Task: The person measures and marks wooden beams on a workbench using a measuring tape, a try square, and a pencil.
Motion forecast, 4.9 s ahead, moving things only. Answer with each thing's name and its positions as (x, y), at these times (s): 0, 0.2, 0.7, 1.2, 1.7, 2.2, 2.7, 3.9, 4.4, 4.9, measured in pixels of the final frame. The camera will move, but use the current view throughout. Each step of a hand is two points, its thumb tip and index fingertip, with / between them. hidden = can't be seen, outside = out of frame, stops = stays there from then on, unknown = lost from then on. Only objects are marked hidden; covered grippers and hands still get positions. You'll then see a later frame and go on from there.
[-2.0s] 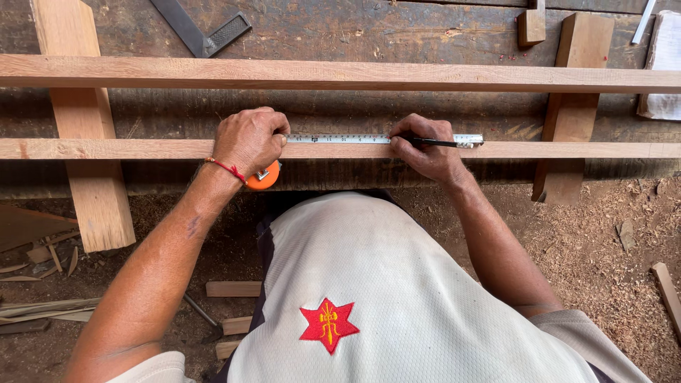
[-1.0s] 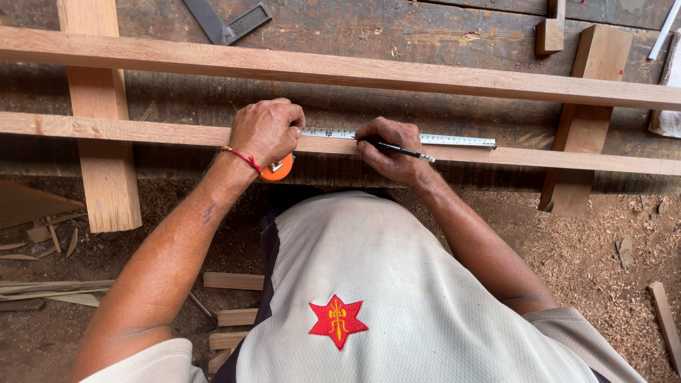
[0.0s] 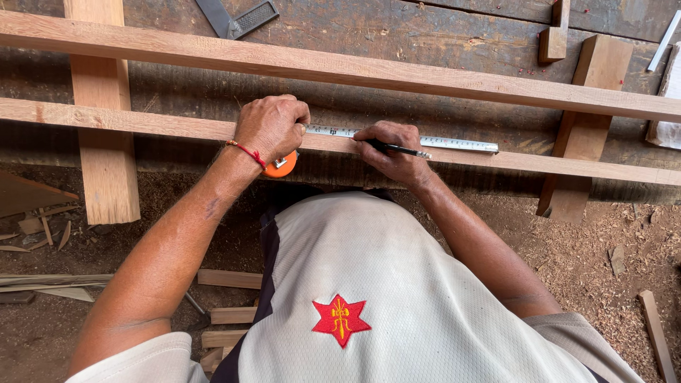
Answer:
orange tape measure: (281, 164) (281, 164) (281, 163) (281, 164) (282, 164) (282, 163) (283, 162) (331, 126) (300, 141) (346, 131)
black pencil: (395, 148) (395, 148) (396, 148) (396, 148) (445, 130) (462, 143) (461, 146) (480, 155) stops
left hand: (300, 126)/(301, 127) (301, 126)/(302, 127) (302, 126)/(303, 127) (300, 125)/(302, 127) (301, 125)/(303, 125) (303, 126)/(305, 125) (305, 126)/(306, 125) (322, 132)/(314, 126) (311, 148)/(315, 119) (325, 133)/(324, 121)
right hand: (360, 141)/(359, 137) (359, 143)/(359, 138) (359, 144)/(359, 139) (360, 145)/(359, 139) (403, 124)/(400, 121) (423, 143)/(421, 139) (420, 143)/(419, 140) (455, 147)/(456, 139) stops

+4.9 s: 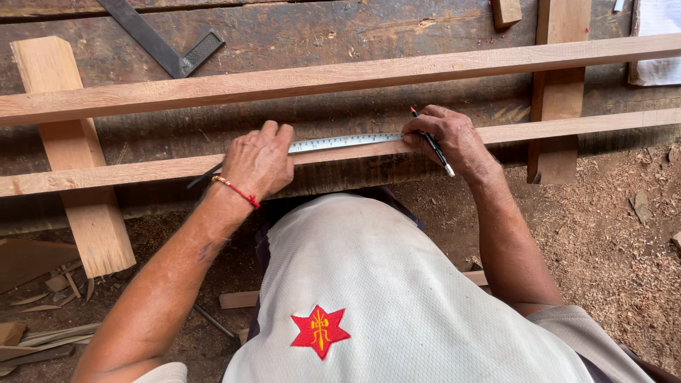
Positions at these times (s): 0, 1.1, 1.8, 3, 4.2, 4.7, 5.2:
orange tape measure: (300, 147) (320, 144) stops
black pencil: (433, 144) (430, 142) (429, 142) (392, 152) (392, 151) (431, 131) (418, 150)
left hand: (281, 152)/(278, 141) (300, 136)/(302, 139) stops
right hand: (406, 139)/(407, 132) (400, 140)/(400, 134) (399, 141)/(399, 133) (358, 149)/(360, 146) (356, 151)/(356, 147) (392, 122)/(389, 119) (386, 140)/(390, 131)

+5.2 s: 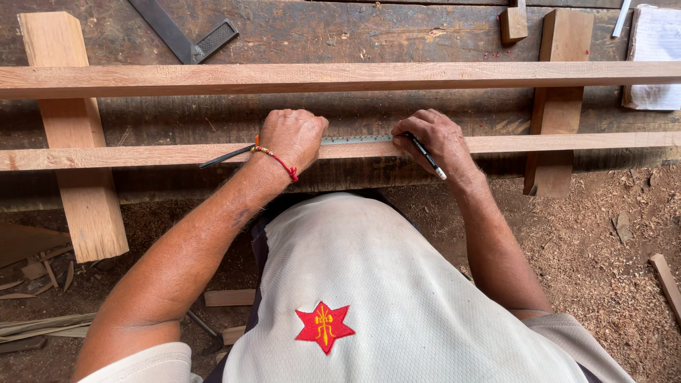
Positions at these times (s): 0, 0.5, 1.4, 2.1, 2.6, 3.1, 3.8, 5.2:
black pencil: (425, 152) (428, 154) (437, 152) (438, 150) (437, 149) (430, 147) (386, 154) (387, 153)
right hand: (393, 140)/(397, 132) (397, 140)/(401, 133) (402, 141)/(405, 134) (402, 141)/(403, 134) (402, 141)/(403, 134) (394, 125)/(391, 116) (351, 151)/(350, 145) (351, 153)/(350, 146)

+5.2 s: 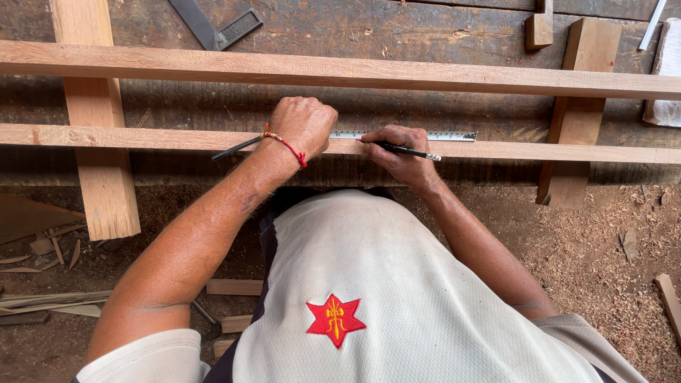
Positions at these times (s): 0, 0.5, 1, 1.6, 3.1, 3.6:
orange tape measure: (339, 135) (283, 133) (349, 41) hidden (342, 39) (342, 39)
black pencil: (402, 150) (527, 178) (565, 219) (543, 177) (396, 168) (372, 162)
metal try square: (206, 31) (206, 31) (206, 31) (206, 31) (347, 128) (333, 121)
left hand: (317, 129)/(320, 128) (325, 115)/(322, 115) (383, 6)/(382, 13) (323, 46)/(306, 26) (322, 198)/(315, 180) (309, 189)/(337, 151)
right hand: (366, 147)/(365, 140) (512, 142)/(493, 131) (566, 182)/(551, 172) (520, 143)/(512, 139) (367, 169)/(351, 175) (348, 165)/(330, 172)

